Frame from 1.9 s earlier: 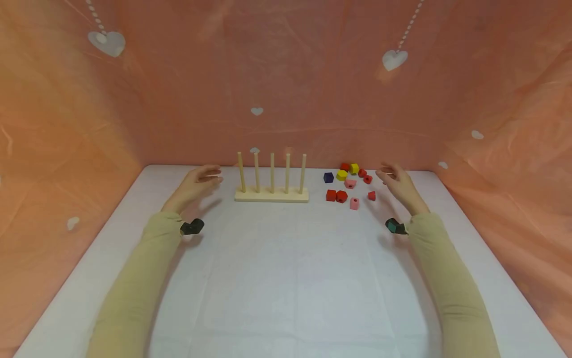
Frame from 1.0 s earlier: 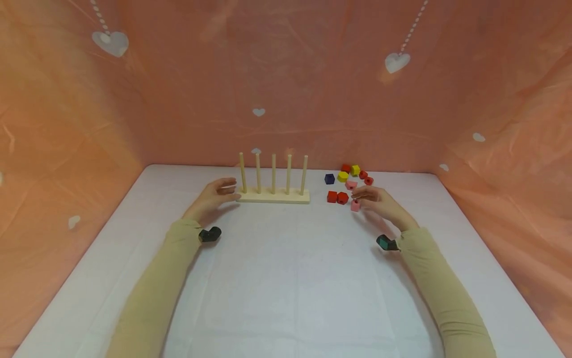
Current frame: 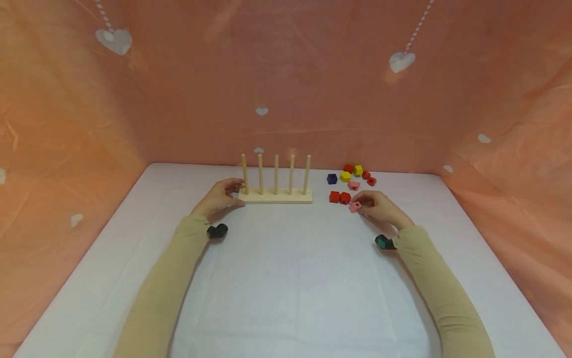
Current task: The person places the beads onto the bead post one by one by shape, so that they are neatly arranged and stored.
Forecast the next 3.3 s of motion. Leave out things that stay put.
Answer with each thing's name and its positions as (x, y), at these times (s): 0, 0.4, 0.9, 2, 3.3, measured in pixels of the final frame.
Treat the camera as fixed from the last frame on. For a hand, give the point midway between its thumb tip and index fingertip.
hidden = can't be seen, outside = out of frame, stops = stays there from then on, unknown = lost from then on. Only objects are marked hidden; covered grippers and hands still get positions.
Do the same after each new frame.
pink wooden bead: (355, 207) (353, 198) (319, 161) (241, 160) (245, 198)
right hand: (352, 206) (350, 196) (315, 163) (237, 159) (247, 195)

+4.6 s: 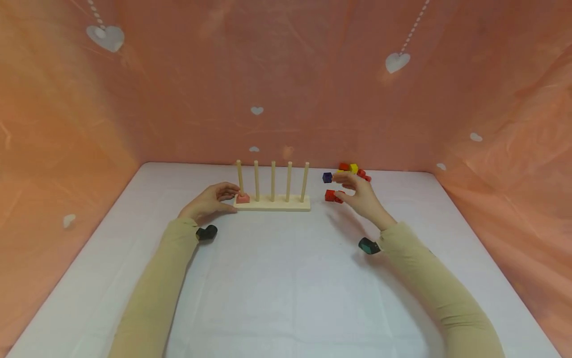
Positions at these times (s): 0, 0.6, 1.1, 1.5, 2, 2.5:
pink wooden bead: hidden (349, 183) (349, 183) (349, 183) (353, 172) (331, 140)
right hand: (330, 185) (346, 183) (343, 183) (344, 182) (348, 171) (325, 141)

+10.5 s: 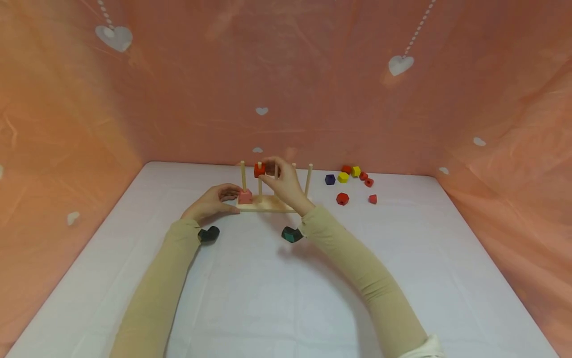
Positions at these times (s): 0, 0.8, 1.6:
red cube bead: (259, 171) (260, 198) (260, 199)
right hand: (256, 168) (260, 194) (280, 199)

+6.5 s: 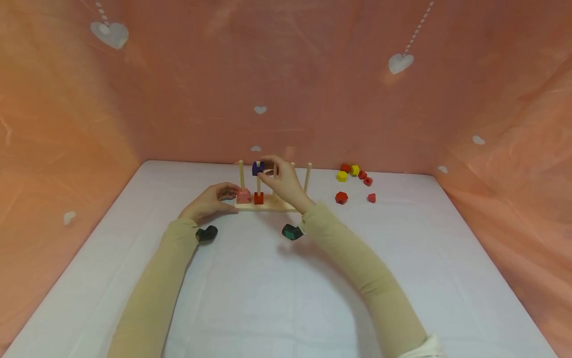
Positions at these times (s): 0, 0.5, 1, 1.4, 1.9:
dark blue cube bead: (257, 169) (259, 183) (259, 192) stops
right hand: (254, 165) (257, 181) (260, 190) (275, 198) (314, 205)

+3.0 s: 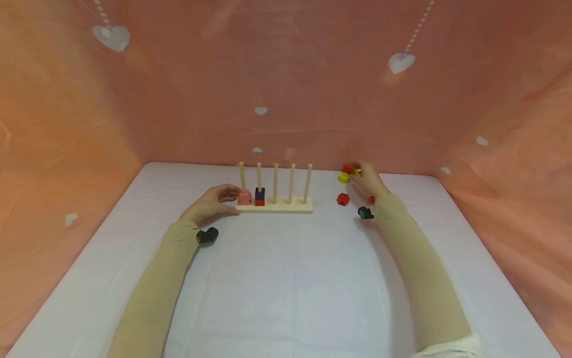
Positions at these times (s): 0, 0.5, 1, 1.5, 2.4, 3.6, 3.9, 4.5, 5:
red cube bead: (347, 169) (347, 170) (345, 174) (344, 179) (344, 161) (265, 158) (258, 158) (258, 161) (258, 167)
yellow wooden bead: (343, 177) (343, 177) (339, 181) (336, 185) stops
right hand: (346, 171) (345, 170) (341, 175) (340, 182) (342, 163) (260, 160) (253, 160) (253, 164) (255, 169)

